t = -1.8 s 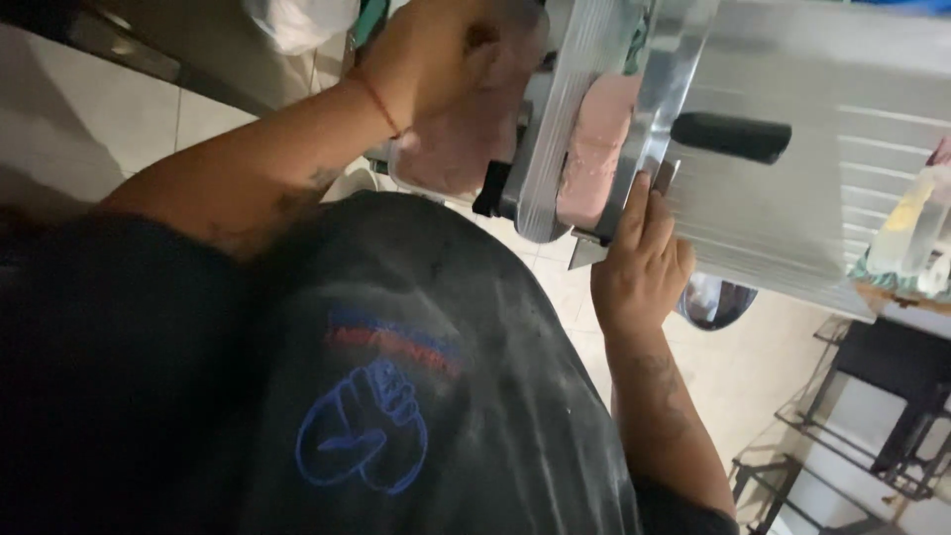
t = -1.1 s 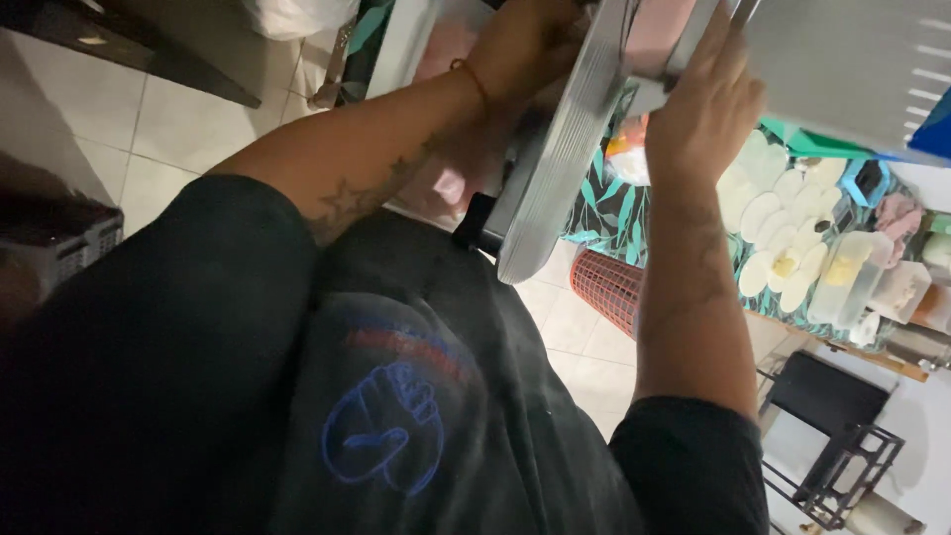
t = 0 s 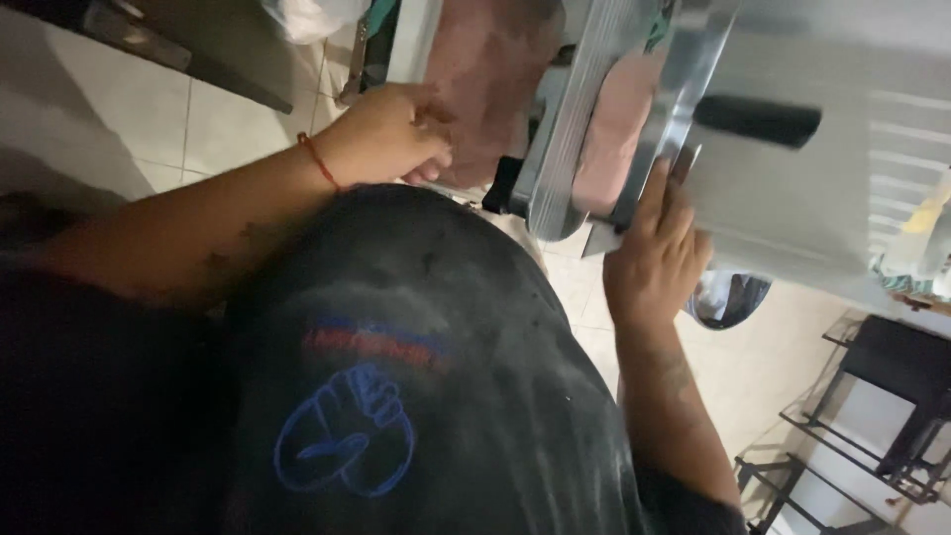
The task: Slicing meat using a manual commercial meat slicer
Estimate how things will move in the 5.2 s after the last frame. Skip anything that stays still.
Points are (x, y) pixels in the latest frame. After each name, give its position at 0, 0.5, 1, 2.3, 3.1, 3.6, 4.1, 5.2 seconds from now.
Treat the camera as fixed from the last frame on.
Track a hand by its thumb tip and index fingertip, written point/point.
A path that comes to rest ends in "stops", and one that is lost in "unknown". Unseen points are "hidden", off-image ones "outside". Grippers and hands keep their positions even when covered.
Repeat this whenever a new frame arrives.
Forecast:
metal slicer carriage with black handle: (780, 146) (844, 25) outside (829, 40) outside (811, 106) (795, 109) (850, 19)
pink block of ham: (614, 134) (650, 29) outside (637, 50) outside (627, 95) (619, 108) (655, 2)
left hand: (464, 131)/(458, 144) (598, 21)/outside (570, 1)/(547, 13) unknown
right hand: (660, 223)/(665, 164) (687, 132)/(704, 52) (741, 16)/outside (670, 153)/(692, 70) (733, 40)/outside (663, 187)/(679, 121) (656, 190)/(668, 137) (713, 80)/outside

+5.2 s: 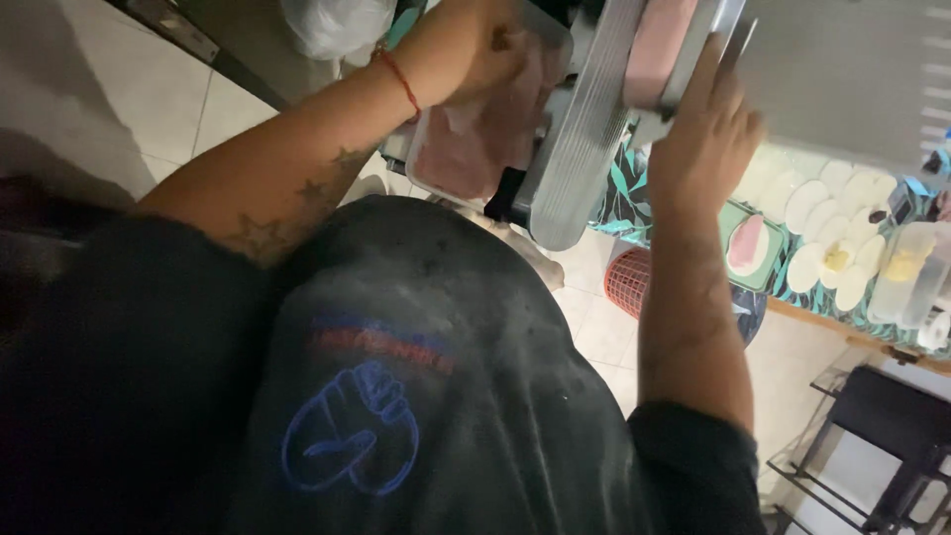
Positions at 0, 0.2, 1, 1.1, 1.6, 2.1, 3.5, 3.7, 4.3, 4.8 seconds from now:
metal slicer carriage with black handle: (832, 71) (813, 109) (840, 54) (856, 34) (869, 16) (813, 93) (855, 23) (831, 61) (764, 196) (821, 82)
pink block of ham: (658, 45) (642, 94) (658, 44) (666, 26) (675, 3) (639, 90) (674, 6) (661, 35) (609, 171) (647, 57)
left hand: (515, 54)/(493, 59) (550, 67)/(523, 73) (580, 34)/(564, 27) (590, 27)/(576, 23) (529, 1)/(511, 12) (534, 19)/(525, 21) (537, 28)/(509, 45) (529, 83)/(487, 95) (504, 83)/(505, 74) (571, 46)/(562, 44)
right hand: (708, 118)/(721, 39) (672, 191)/(694, 117) (681, 137)/(711, 60) (707, 101)/(727, 16) (739, 68)/outside (668, 173)/(689, 112) (724, 56)/(724, 14) (719, 76)/(729, 1) (642, 254)/(653, 200) (687, 143)/(703, 69)

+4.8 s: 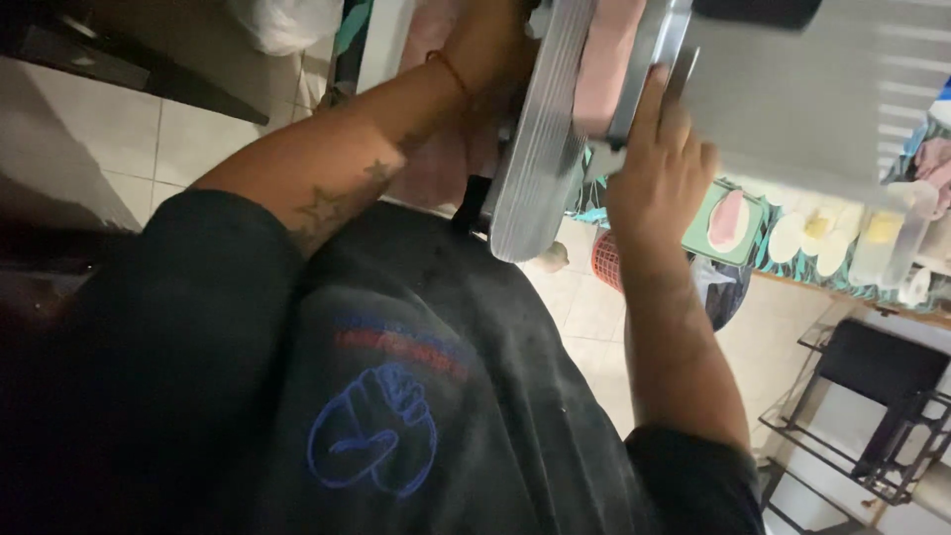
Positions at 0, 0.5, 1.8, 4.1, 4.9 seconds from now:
metal slicer carriage with black handle: (788, 82) (827, 18) (759, 127) (833, 2) (787, 94)
pink block of ham: (606, 59) (629, 2) (589, 119) outside (603, 74)
left hand: (529, 45)/(519, 44) (522, 16)/(499, 18) (555, 38)/(561, 8) outside (476, 58)/(476, 51)
right hand: (654, 147)/(664, 72) (691, 53)/outside (627, 210)/(641, 139) (687, 43)/outside (637, 185)/(658, 90)

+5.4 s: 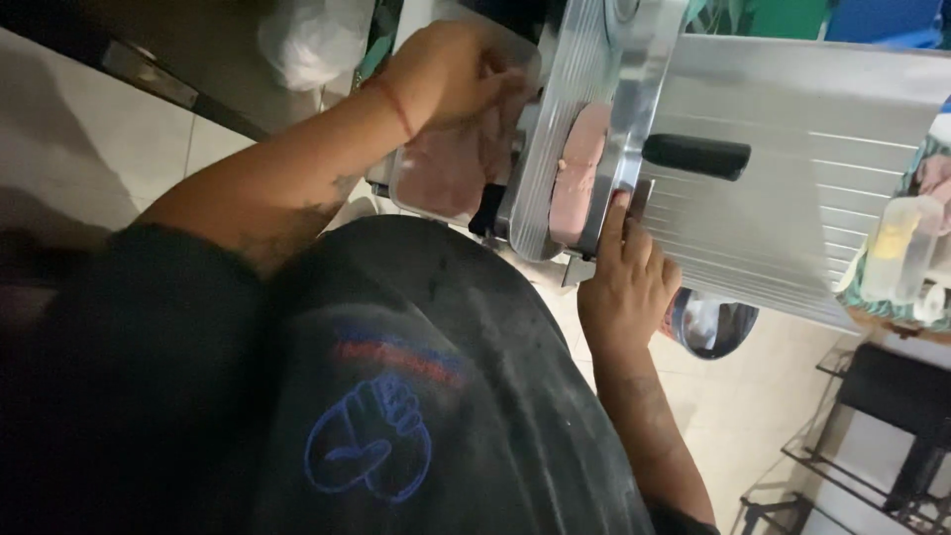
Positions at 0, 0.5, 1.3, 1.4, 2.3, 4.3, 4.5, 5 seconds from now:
metal slicer carriage with black handle: (736, 175) (802, 14) (776, 51) (768, 84) (747, 123) (751, 105) (787, 26) (813, 2)
pink block of ham: (578, 172) (619, 18) (613, 41) (604, 76) (591, 121) (599, 111) (615, 31) (627, 3)
left hand: (518, 79)/(504, 73) (559, 41)/(559, 12) (483, 89)/(449, 89) (481, 114)/(462, 125) (515, 39)/(511, 31) unknown
right hand: (619, 266)/(627, 195) (674, 78)/outside (659, 124)/(670, 35) (645, 164)/(656, 86) (625, 212)/(639, 143) (629, 206)/(643, 132) (654, 123)/(662, 40) (685, 50)/(671, 7)

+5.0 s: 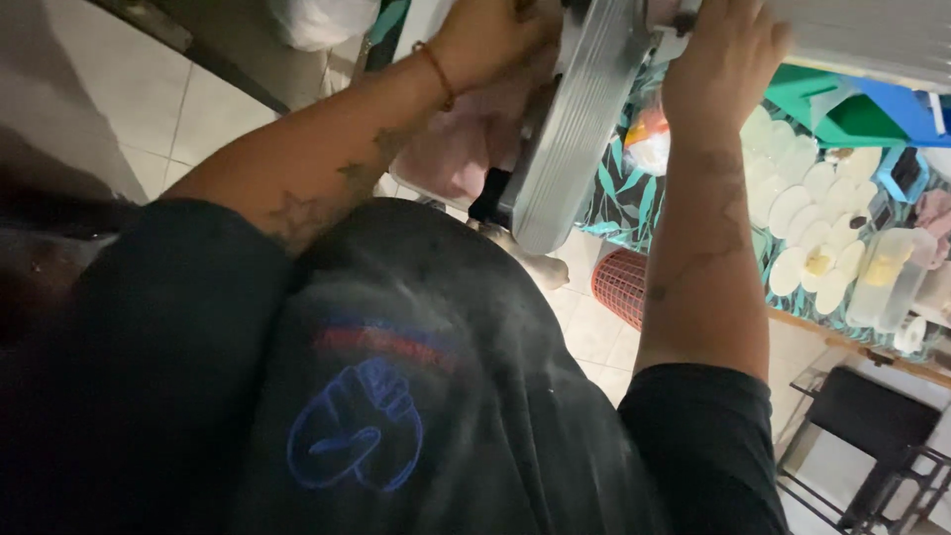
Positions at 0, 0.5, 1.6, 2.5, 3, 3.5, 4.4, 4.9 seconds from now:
metal slicer carriage with black handle: (854, 33) (796, 120) (832, 15) (778, 128) (753, 191) (832, 31) (815, 94) (766, 180)
pink block of ham: (663, 10) (628, 90) outside (624, 100) (606, 170) (656, 19) (642, 61) (611, 155)
left hand: (547, 18)/(534, 35) (506, 69)/(494, 78) (596, 9)/(578, 21) (435, 121)/(451, 98) (550, 64)/(530, 73) (601, 31)/(596, 18) unknown
right hand: (716, 67)/(708, 21) (646, 195)/(679, 113) (715, 49)/outside (648, 201)/(671, 125) (621, 257)/(651, 192) (681, 91)/outside (675, 139)/(699, 57) (623, 244)/(659, 179)

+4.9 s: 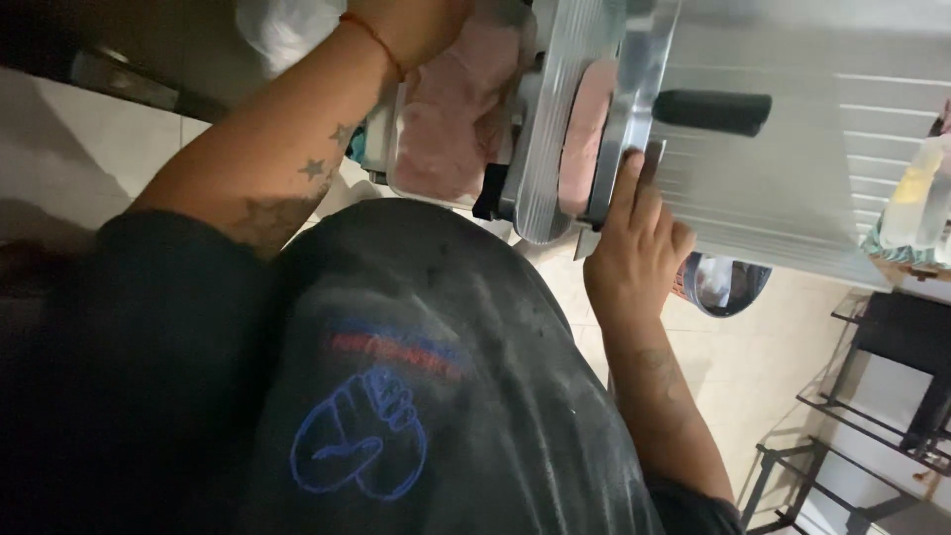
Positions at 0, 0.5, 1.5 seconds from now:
metal slicer carriage with black handle: (746, 137) (778, 27) (780, 18)
pink block of ham: (585, 137) (602, 40) (607, 18)
right hand: (614, 222)/(636, 155) (637, 132)/(655, 48) (663, 80)/outside

